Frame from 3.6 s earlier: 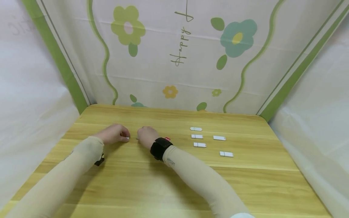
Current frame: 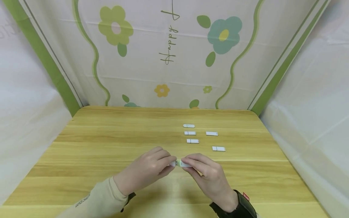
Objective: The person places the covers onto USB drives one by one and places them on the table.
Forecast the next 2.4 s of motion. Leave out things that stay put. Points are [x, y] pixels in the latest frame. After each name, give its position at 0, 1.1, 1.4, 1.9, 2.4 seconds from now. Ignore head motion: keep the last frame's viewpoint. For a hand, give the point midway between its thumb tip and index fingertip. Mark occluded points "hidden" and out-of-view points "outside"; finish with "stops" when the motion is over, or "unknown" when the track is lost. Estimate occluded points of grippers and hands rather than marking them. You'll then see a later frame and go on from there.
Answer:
white USB drive with green trim: [184, 163] [184, 163] [184, 164] [186, 169] [197, 155]
small white USB cap: [173, 163] [176, 163] [176, 164] [180, 169] [192, 156]
left hand: [173, 165] [175, 165] [177, 164] [177, 172] [192, 159]
right hand: [182, 166] [181, 165] [181, 166] [182, 170] [196, 158]

